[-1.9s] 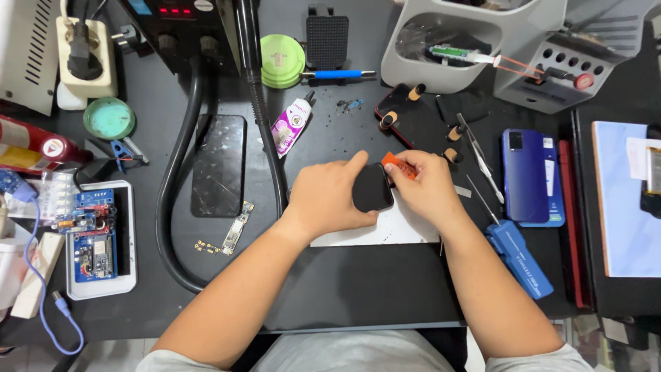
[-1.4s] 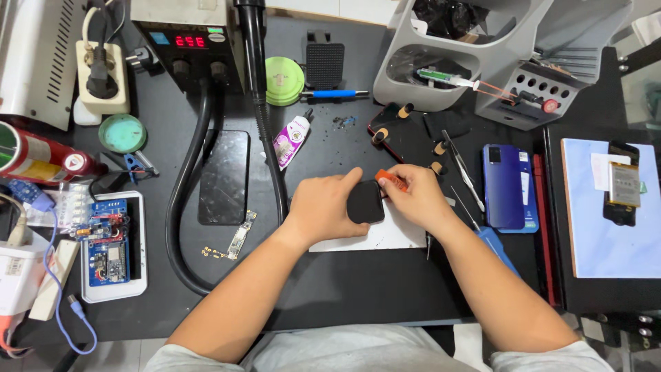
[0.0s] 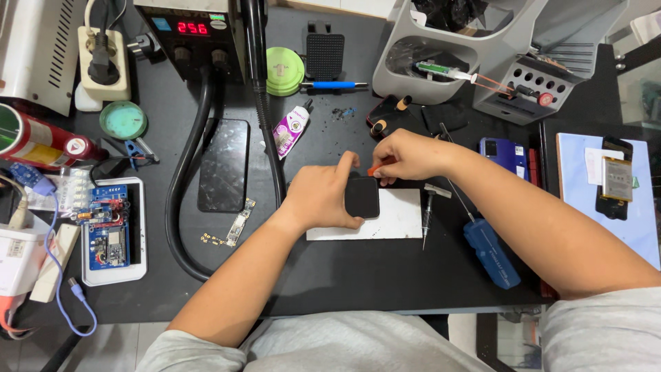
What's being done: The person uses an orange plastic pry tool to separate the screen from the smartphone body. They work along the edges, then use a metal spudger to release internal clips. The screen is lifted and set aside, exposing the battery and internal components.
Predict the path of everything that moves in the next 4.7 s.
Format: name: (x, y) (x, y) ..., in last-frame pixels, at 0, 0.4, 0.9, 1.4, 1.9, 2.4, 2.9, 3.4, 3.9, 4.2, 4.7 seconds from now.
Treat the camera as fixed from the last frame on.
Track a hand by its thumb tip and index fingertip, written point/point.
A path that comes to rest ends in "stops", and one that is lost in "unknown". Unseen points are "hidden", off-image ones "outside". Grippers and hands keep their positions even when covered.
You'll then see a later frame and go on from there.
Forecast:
black smartphone: (357, 197) (357, 196) (356, 188) (376, 191) (372, 196) (374, 207) (369, 202) (369, 205) (364, 199) (366, 204) (363, 198)
orange plastic pry tool: (380, 166) (375, 166) (389, 146) (421, 189) (411, 185) (407, 191) (410, 190) (406, 196) (413, 188) (408, 194) (413, 185)
left hand: (360, 221)/(355, 165) (359, 220)/(356, 162) (365, 211)/(360, 164) (391, 213)/(384, 169) (379, 215)/(376, 173) (376, 225)/(374, 187) (373, 222)/(370, 180) (370, 226)/(370, 186) (372, 221)/(366, 179) (368, 223)/(366, 186) (370, 224)/(366, 174)
right hand: (376, 175)/(378, 178) (372, 175)/(376, 176) (377, 148)/(373, 144) (407, 209)/(387, 184) (405, 196)/(384, 184) (403, 194)/(389, 197) (404, 197)/(385, 193) (404, 201)/(388, 197) (398, 194)/(381, 189) (404, 200)/(378, 187) (405, 195)/(390, 180)

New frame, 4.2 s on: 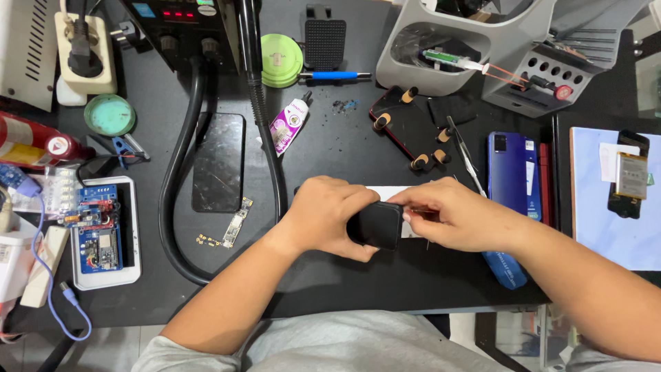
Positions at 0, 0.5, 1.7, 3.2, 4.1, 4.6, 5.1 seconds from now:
black smartphone: (371, 224) (367, 219) (392, 204) (385, 198) (386, 199) (383, 201) (385, 208)
orange plastic pry tool: (416, 212) (423, 204) (443, 170) (438, 183) (438, 188) (429, 191) (424, 198)
left hand: (372, 244)/(370, 205) (374, 247)/(371, 192) (400, 231)/(386, 182) (397, 222)/(380, 178) (397, 224)/(379, 178) (388, 224)/(371, 188) (389, 232)/(375, 190)
right hand: (412, 219)/(383, 203) (413, 214)/(397, 197) (433, 186)/(435, 176) (419, 190)/(427, 182) (418, 194)/(428, 188) (407, 196)/(409, 191) (405, 199)/(407, 197)

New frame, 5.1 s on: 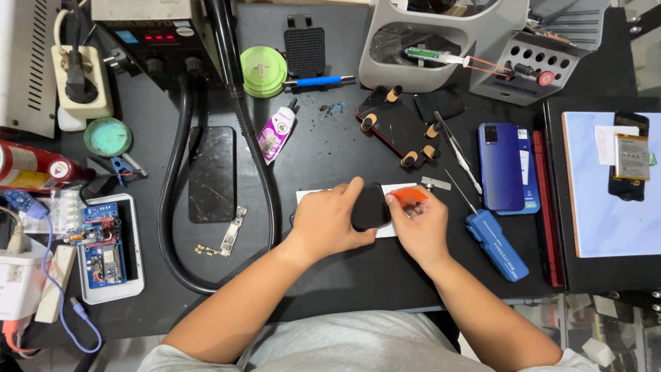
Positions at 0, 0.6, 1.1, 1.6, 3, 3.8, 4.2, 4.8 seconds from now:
black smartphone: (367, 208) (363, 211) (361, 213) (360, 212) (355, 209) stops
orange plastic pry tool: (408, 195) (406, 197) (399, 189) (394, 186) (392, 184) (397, 188) (393, 187) (387, 192)
left hand: (373, 232)/(355, 191) (370, 237)/(353, 193) (367, 238)/(352, 197) (366, 236)/(351, 195) (361, 231)/(343, 191) stops
right hand: (389, 197)/(391, 196) (386, 199)/(389, 197) (383, 195)/(384, 191) (382, 192)/(382, 189) (376, 188)/(378, 186) (377, 190)/(379, 189) stops

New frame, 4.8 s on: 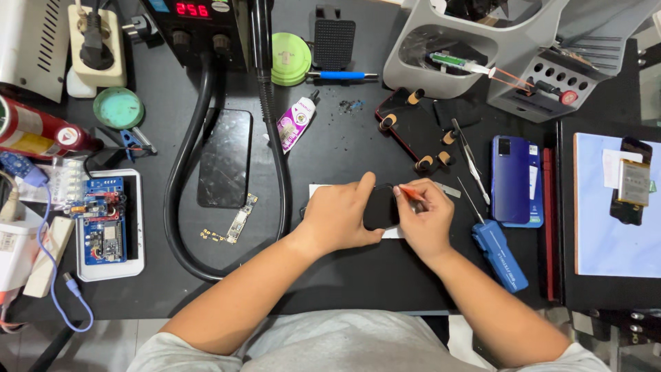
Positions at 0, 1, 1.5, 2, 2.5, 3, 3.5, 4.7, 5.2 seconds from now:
black smartphone: (377, 208) (380, 213) (381, 213) (382, 215) (381, 216) (386, 216) (391, 216) (347, 166) (335, 172)
orange plastic pry tool: (411, 193) (408, 185) (399, 178) (391, 184) (386, 187) (391, 182) (399, 188) (400, 191) (387, 204)
left hand: (380, 232)/(366, 187) (381, 232)/(368, 193) (382, 233)/(368, 194) (383, 238)/(367, 193) (381, 241)/(372, 179) (395, 244)/(377, 174) (401, 245)/(383, 146) (353, 173)/(281, 130) (354, 166)/(295, 118)
right hand: (398, 189)/(404, 194) (400, 193)/(402, 192) (398, 192)/(399, 192) (399, 195)/(403, 194) (397, 196)/(398, 194) (409, 212)/(400, 179) (409, 228)/(404, 187) (377, 208)/(379, 190) (380, 220)/(385, 195)

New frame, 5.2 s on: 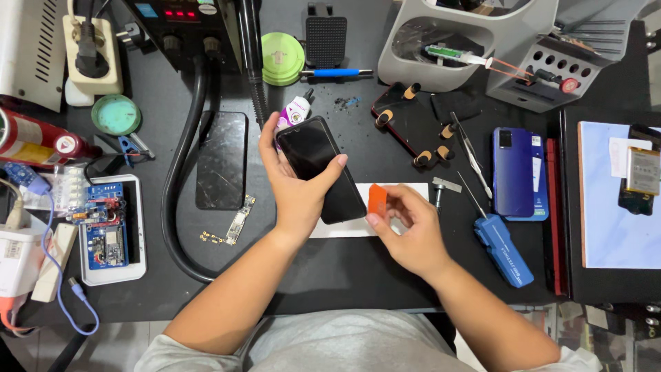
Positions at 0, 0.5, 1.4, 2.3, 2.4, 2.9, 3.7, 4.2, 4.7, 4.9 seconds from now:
black smartphone: (321, 169) (332, 175) (331, 179) (334, 181) (335, 181) (336, 182) stops
orange plastic pry tool: (377, 200) (375, 215) (368, 208) (369, 205) (369, 205) (369, 200) (367, 201) (366, 195) (368, 182) (365, 176)
left hand: (341, 163)/(279, 116) (357, 167)/(315, 129) (354, 168)/(316, 133) (356, 173)/(321, 137) (357, 172)/(322, 138) (357, 171)/(322, 138) (358, 168)/(324, 136) (337, 148)/(324, 133) (332, 150)/(325, 137) (328, 151)/(322, 139)
right hand: (371, 217)/(376, 191) (366, 222)/(365, 222) (363, 222)/(363, 223) (362, 222)/(365, 229) (363, 221)/(367, 229) (364, 217)/(367, 227) (364, 212)/(364, 219) (363, 205)/(363, 214) (361, 195)/(360, 202) (358, 189)/(359, 200)

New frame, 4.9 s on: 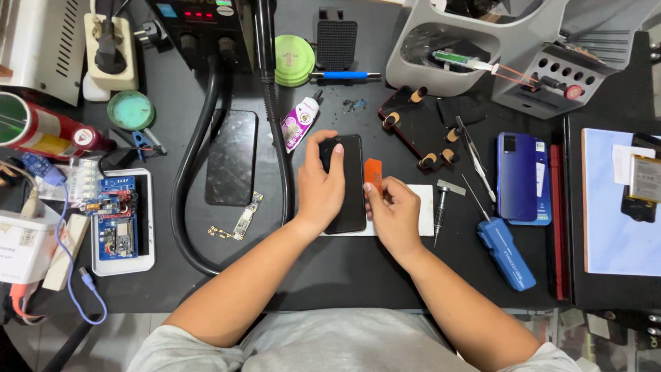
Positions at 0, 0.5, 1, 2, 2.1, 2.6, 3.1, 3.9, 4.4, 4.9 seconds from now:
black smartphone: (346, 184) (349, 187) (334, 186) (344, 191) (341, 190) (344, 172) (355, 174) (359, 174) (363, 180) (363, 186)
orange plastic pry tool: (373, 174) (374, 151) (400, 166) (373, 175) (370, 177) (362, 157) (364, 160) (362, 155) (366, 164) (366, 169)
left hand: (339, 148)/(332, 136) (342, 146)/(337, 134) (341, 153)/(334, 130) (358, 164)/(348, 136) (356, 164)/(345, 136) (351, 182)/(320, 122) (356, 186)/(329, 124) (357, 180)/(340, 122) (350, 168)/(342, 130) (345, 163)/(339, 142)
right hand: (366, 186)/(366, 197) (368, 163)/(369, 175) (388, 177)/(383, 168) (366, 200)/(369, 141) (364, 198)/(364, 141) (350, 214)/(353, 163) (357, 217)/(359, 170) (357, 213)/(359, 168) (360, 214)/(361, 180) (363, 217)/(362, 187)

